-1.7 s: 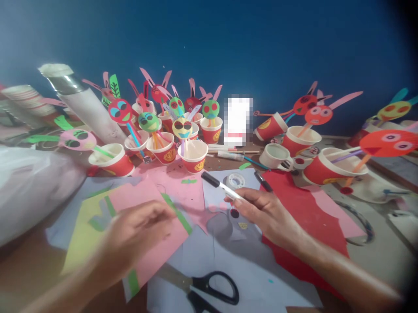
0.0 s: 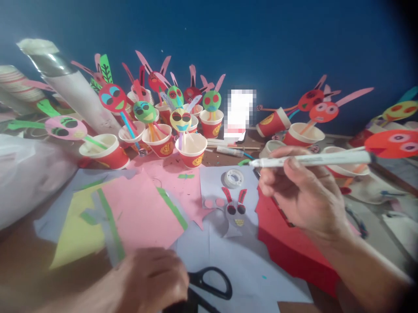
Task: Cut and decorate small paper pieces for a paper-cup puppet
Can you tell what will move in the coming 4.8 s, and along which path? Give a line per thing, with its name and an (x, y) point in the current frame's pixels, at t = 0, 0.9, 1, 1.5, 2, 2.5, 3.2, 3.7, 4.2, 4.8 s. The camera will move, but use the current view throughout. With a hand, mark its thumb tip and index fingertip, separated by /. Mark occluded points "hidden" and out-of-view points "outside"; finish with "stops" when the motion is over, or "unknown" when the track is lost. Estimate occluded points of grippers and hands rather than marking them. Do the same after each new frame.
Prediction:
white marker pen: (312, 159) (258, 183) (257, 187) (255, 198) (252, 201) (251, 203) (254, 197) (252, 204) (251, 204) (249, 211)
black marker cap: (216, 241) (225, 230) (225, 230) (224, 232) (224, 228) (225, 229) (225, 230) hidden hidden hidden
small pink paper circle: (220, 203) (217, 196) (217, 196) (214, 196) (212, 192) (212, 194) (214, 194) (214, 195) (214, 195) (210, 192)
right hand: (283, 162)/(272, 162) (242, 180)/(239, 181) (240, 184)/(240, 187) (234, 194)/(238, 201) (232, 198)/(234, 199) (229, 199)/(233, 204) (234, 194)/(235, 193) (231, 200)/(233, 203) (230, 199)/(232, 202) (232, 201)/(222, 197)

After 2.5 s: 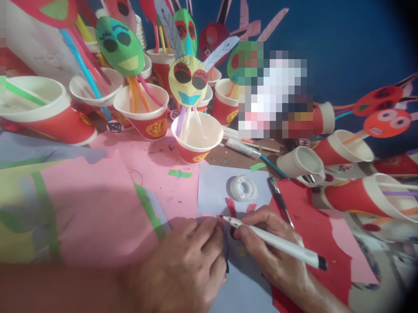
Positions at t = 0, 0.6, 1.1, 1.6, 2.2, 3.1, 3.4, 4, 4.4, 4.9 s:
white marker pen: (275, 242) (281, 234) (277, 246) (275, 244) (270, 255) (279, 265) (282, 252) (275, 255) (275, 258) (274, 245)
left hand: (221, 263)/(219, 256) (222, 267)/(217, 258) (223, 268)/(219, 255) (222, 269)/(220, 254) (222, 265)/(216, 254) (226, 267)/(219, 253) (223, 269)/(219, 254) (221, 266)/(220, 255) (220, 264)/(221, 251) (227, 272)/(222, 252)
right hand: (240, 224)/(243, 232) (248, 218)/(251, 217) (243, 228)/(245, 232) (241, 226)/(244, 231) (242, 227)/(229, 219) (251, 251)/(234, 220) (247, 228)/(244, 228) (243, 230)/(244, 235) stops

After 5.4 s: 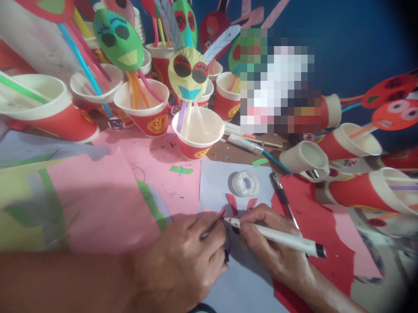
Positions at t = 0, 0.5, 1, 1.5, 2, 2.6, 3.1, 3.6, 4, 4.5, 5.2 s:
white marker pen: (274, 236) (275, 235) (276, 235) (275, 238) (277, 229) (273, 230) (280, 233) (286, 234) (290, 231) (285, 232) (285, 233)
black marker cap: (227, 256) (225, 253) (218, 245) (219, 247) (219, 248) (219, 248) hidden hidden hidden hidden hidden
left hand: (229, 261)/(220, 248) (220, 262)/(215, 261) (207, 251)/(205, 252) (208, 252)/(205, 256) (212, 257)/(207, 255) (208, 257)/(202, 261) (207, 256)/(203, 257) (209, 259)/(201, 259) (210, 258)/(200, 260) unknown
right hand: (243, 222)/(244, 232) (244, 221)/(244, 230) (246, 222)/(246, 230) (245, 224)/(245, 236) (246, 216)/(249, 218) (243, 217)/(244, 223) (247, 219)/(250, 227) (251, 221)/(256, 231) (254, 217)/(259, 225) (250, 219)/(254, 224) (249, 219)/(254, 225)

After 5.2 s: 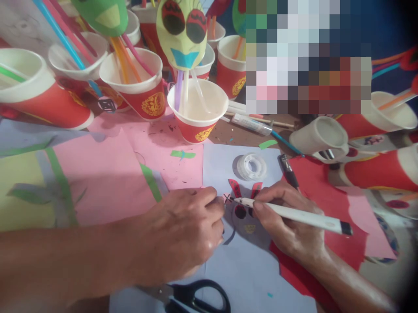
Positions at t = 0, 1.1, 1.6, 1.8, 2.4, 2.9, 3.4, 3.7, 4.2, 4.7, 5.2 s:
right hand: (254, 202)/(260, 208) (254, 198)/(257, 201) (252, 199)/(253, 204) (251, 199)/(253, 205) (250, 199)/(253, 206) (256, 198)/(260, 198) (254, 205)/(257, 211) stops

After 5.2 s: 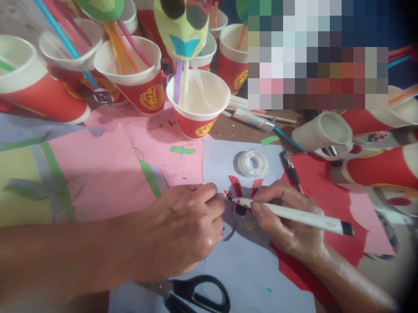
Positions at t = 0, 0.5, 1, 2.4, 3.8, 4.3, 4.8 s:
white marker pen: (294, 215) (296, 215) (290, 213) (269, 227) (270, 226) (270, 226) (318, 227)
left hand: (210, 234)/(201, 237) (211, 234)/(202, 240) (212, 236)/(202, 238) (202, 237)/(200, 237) stops
right hand: (253, 202)/(258, 210) (253, 201)/(259, 208) (251, 198)/(253, 204) (249, 208)/(237, 200) (249, 207)/(237, 201) (248, 208)/(237, 200) (293, 226)/(261, 186)

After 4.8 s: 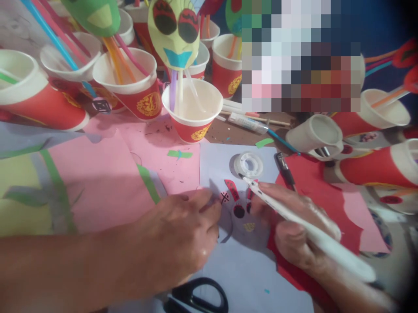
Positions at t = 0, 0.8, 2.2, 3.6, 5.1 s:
white marker pen: (306, 227) (284, 212) (281, 218) (285, 205) (268, 219)
small pink paper circle: (225, 197) (224, 197) (225, 195) (224, 198) (224, 206)
left hand: (202, 241)/(196, 243) (199, 243)/(197, 245) (203, 243)/(199, 244) (220, 237)/(205, 236) (183, 203)/(183, 212)
right hand: (283, 227)/(254, 188) (246, 202)/(247, 202) (242, 201)/(244, 207) (258, 190)/(253, 183) (254, 209)/(241, 205)

